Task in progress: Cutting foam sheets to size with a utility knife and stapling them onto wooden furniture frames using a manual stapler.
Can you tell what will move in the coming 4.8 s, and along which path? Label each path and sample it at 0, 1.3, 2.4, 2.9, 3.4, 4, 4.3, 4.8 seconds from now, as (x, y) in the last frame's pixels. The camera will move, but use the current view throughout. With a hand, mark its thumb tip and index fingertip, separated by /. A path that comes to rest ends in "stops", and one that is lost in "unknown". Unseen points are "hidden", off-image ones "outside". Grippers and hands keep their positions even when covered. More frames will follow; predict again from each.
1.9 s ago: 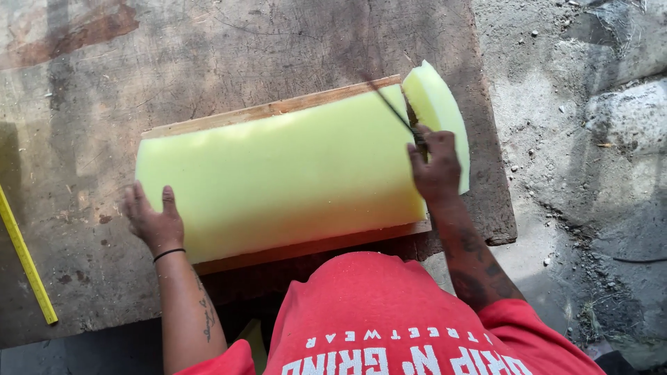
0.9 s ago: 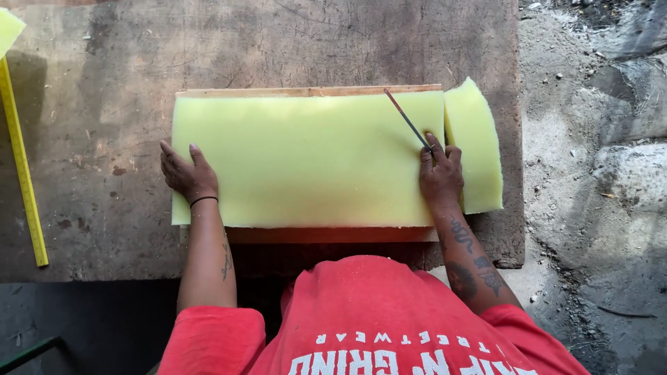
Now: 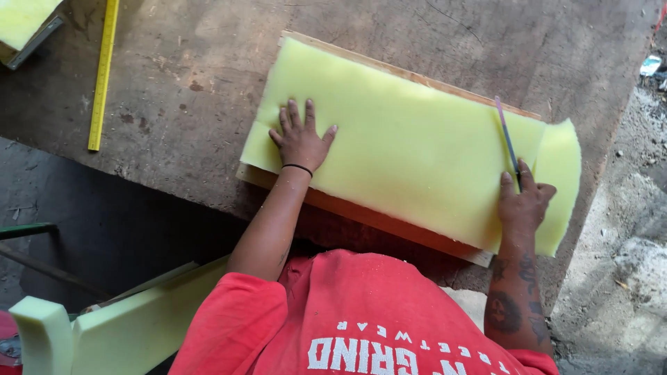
large yellow foam sheet: (394, 146) (364, 132) (385, 137) (397, 144) (396, 144) (404, 150) (399, 151) (414, 152)
hacksaw blade: (509, 141) (305, 72) (279, 73) (274, 66) (273, 60) (273, 62) (274, 59) (420, 105)
metal staple gun: hidden hidden (136, 138) (185, 158) (203, 128) (262, 119) (261, 118) (269, 116)
left hand: (335, 126)/(309, 101) (76, 41)/(66, 19) (134, 145)/(116, 113) (185, 169)/(172, 154) (200, 136)/(211, 125) (247, 114)/(247, 112) (249, 110)/(245, 110) (252, 115)/(249, 115)
right hand: (507, 173)/(524, 161) (288, 128)/(312, 99) (273, 127)/(295, 86) (273, 126)/(290, 82) (279, 119)/(288, 82) (287, 121)/(284, 82) (288, 120)/(283, 81) (392, 156)/(414, 138)

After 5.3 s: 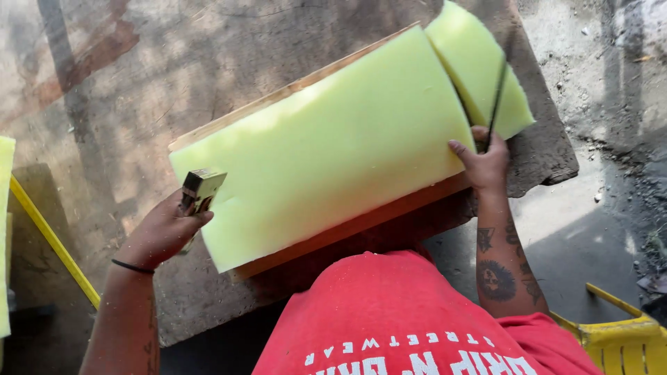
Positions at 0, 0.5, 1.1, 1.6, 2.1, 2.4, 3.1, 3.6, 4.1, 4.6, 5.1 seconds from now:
large yellow foam sheet: (328, 151) (343, 143) (344, 144) (312, 150) stops
hacksaw blade: (499, 89) (461, 103) (450, 108) (534, 54) (561, 23) (414, 134) (369, 162) (359, 180) (414, 223) (385, 165) (440, 245)
metal staple gun: (198, 200) (431, 115) (435, 107) (389, 158) (236, 203) (235, 213) (228, 207) stops
yellow foam offcut strip: (477, 68) (477, 68) (477, 68) (477, 75) (504, 52) (390, 174) (396, 174) (405, 169) (395, 169) (404, 165) (400, 166)
left hand: (212, 216)/(211, 208) (415, 130)/(405, 132) (425, 119)/(413, 122) (395, 171)/(376, 176) (247, 224)/(240, 218) (272, 214)/(237, 190) (328, 191)/(353, 145) (331, 194)/(379, 157) (336, 193)/(387, 133) (358, 187)/(408, 154) (365, 186)/(421, 129)
right hand: (452, 142)/(475, 131) (447, 146)/(456, 149) (448, 149)/(455, 154) (506, 113)/(534, 90) (518, 103)/(536, 77) (456, 172)/(441, 142) (367, 216)/(377, 199) (359, 220)/(360, 195) (404, 273)/(412, 256) (384, 197)/(386, 172) (429, 295)/(438, 282)

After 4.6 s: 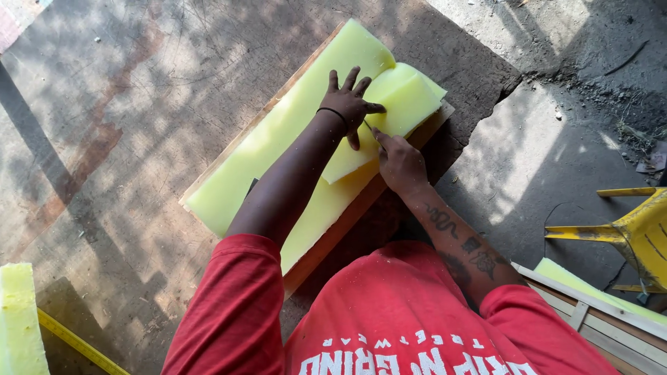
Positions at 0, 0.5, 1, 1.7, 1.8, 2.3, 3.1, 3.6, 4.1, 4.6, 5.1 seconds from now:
hacksaw blade: (370, 128) (448, 171) (386, 107) (505, 181) (506, 144) (427, 71) stops
metal staple gun: (252, 187) (252, 187) (252, 187) (252, 187) (252, 187) (252, 187) (252, 187) (249, 209) (250, 241) (452, 136) (430, 131)
yellow foam offcut strip: (386, 120) (383, 118) (392, 109) (385, 112) (377, 118) (397, 127) (384, 195) (281, 140) stops
small yellow foam block: hidden hidden hidden hidden hidden hidden (556, 39) (446, 123) (446, 123) (426, 123) (439, 115)
left hand: (356, 153)/(384, 108) (362, 145)/(385, 76) (374, 136)/(406, 98) (393, 135)/(384, 75) (393, 149)/(378, 91) (414, 150)/(391, 90) (391, 182)/(395, 161) (268, 199)/(231, 183) (271, 246)/(253, 233) (455, 159)/(439, 151) (432, 148)/(427, 151)
right hand: (382, 150)/(374, 128) (462, 218)/(463, 200) (396, 122)/(387, 103) (507, 214)/(510, 196) (509, 175)/(514, 157) (453, 62)/(422, 56) (568, 35)/(562, 22) (450, 114)/(450, 105) (456, 110)/(456, 108) (435, 114)/(437, 106) (448, 110)/(438, 107)

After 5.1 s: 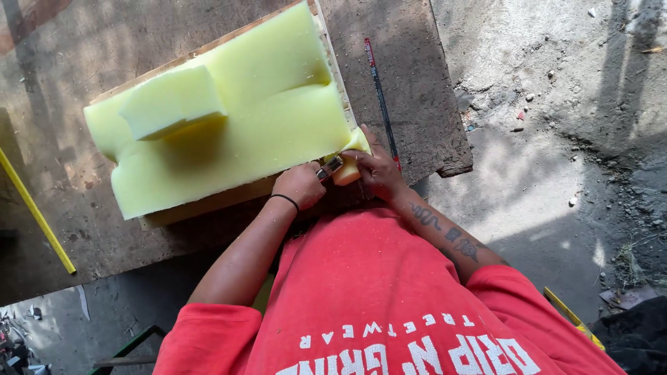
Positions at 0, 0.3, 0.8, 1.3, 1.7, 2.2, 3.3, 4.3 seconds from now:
metal staple gun: (329, 169) (333, 177) (331, 170) (348, 159) (334, 169) (163, 182) (145, 177) (145, 177)
yellow foam offcut strip: (173, 101) (173, 101) (173, 101) (173, 101) (173, 101) (173, 101) (153, 225) (246, 86)
small yellow foam block: (352, 156) (346, 157) (351, 162) (359, 159) (355, 156) (372, 149) stops
left hand: (319, 186)/(318, 184) (326, 197)/(323, 194) (322, 190)/(323, 185) (340, 174)/(337, 175) (338, 188)/(331, 181) (175, 194)/(177, 174) (99, 232)/(98, 222) (169, 220)/(167, 204)
right hand: (357, 159)/(343, 153) (354, 155)/(342, 142) (359, 155)/(346, 142) (368, 146)/(358, 127) (355, 151)/(360, 117) (266, 133)/(260, 109) (175, 249)/(143, 222) (162, 247)/(134, 229)

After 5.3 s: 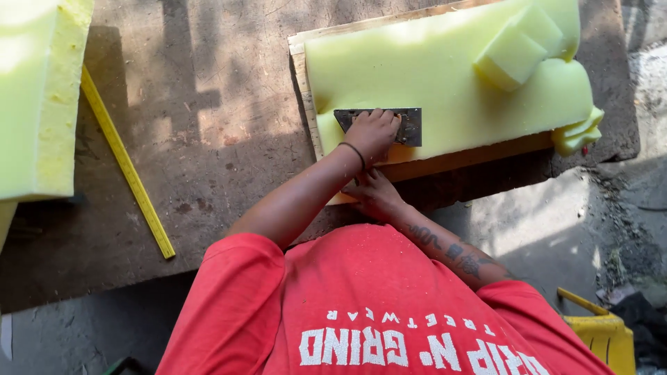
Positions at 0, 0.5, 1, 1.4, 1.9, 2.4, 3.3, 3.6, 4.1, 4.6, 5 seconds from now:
metal staple gun: (384, 126) (312, 193) (324, 192) (326, 193) (330, 199) (342, 188) (229, 196) (229, 196) (244, 192) (242, 191) (275, 207)
yellow foam offcut strip: (518, 47) (518, 47) (518, 47) (518, 47) (518, 47) (518, 47) (323, 157) hidden hidden hidden hidden
small yellow foam block: hidden hidden hidden hidden hidden hidden hidden (398, 139) (297, 17) (298, 34) (301, 34)
small yellow foam block: hidden hidden hidden hidden hidden hidden hidden (207, 112) (221, 161) stops
left hand: (384, 154)/(392, 124) (303, 220)/(304, 195) (312, 202)/(307, 204) (311, 201)/(310, 205) (314, 209)/(310, 206) (333, 199)/(323, 197) (302, 146)/(279, 115) (210, 115)/(194, 110) (277, 217)/(250, 202) (254, 214)/(235, 200) (277, 205)/(275, 203)
right hand: (350, 199)/(344, 188) (353, 199)/(332, 188) (352, 202)/(342, 188) (346, 197)/(346, 185) (349, 198)/(351, 182) (442, 126)/(450, 123) (331, 182)/(316, 148) (407, 138)/(415, 116) (304, 7)/outside (306, 31)/(300, 19) (303, 31)/(303, 21)

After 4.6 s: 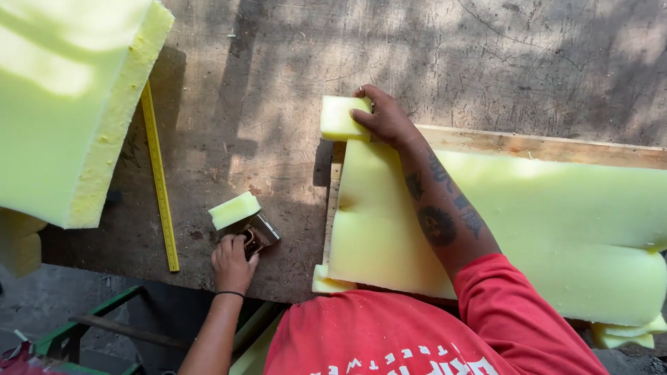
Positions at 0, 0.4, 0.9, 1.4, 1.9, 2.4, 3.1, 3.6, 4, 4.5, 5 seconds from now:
metal staple gun: (250, 235) (267, 276) (321, 135) (329, 136) (325, 126) (354, 126) (188, 270) (205, 291) (217, 275) (253, 274) (591, 185)
small yellow foam block: (345, 118) (346, 121) (343, 126) (332, 129) (340, 132) (353, 127) (343, 128) stops
small yellow foam block: (235, 210) (235, 210) (235, 210) (235, 210) (235, 210) (235, 210) (235, 210) (225, 222) (501, 198) outside (632, 136)
left hand: (256, 256)/(242, 239) (273, 270)/(273, 264) (313, 158)/(296, 156) (319, 151)/(303, 151) (291, 139)/(309, 129) (325, 138)/(324, 142) (206, 290)/(210, 263) (221, 291)/(226, 286) (224, 262)/(233, 272) (263, 270)/(261, 276) (532, 194)/(516, 179)
right hand: (356, 113)/(355, 97) (352, 114)/(356, 102) (351, 119)/(343, 103) (346, 118)/(336, 123) (355, 120)/(349, 96) (398, 67)/(398, 50) (355, 131)/(347, 104) (236, 235)/(215, 209) (496, 217)/(530, 188) outside outside

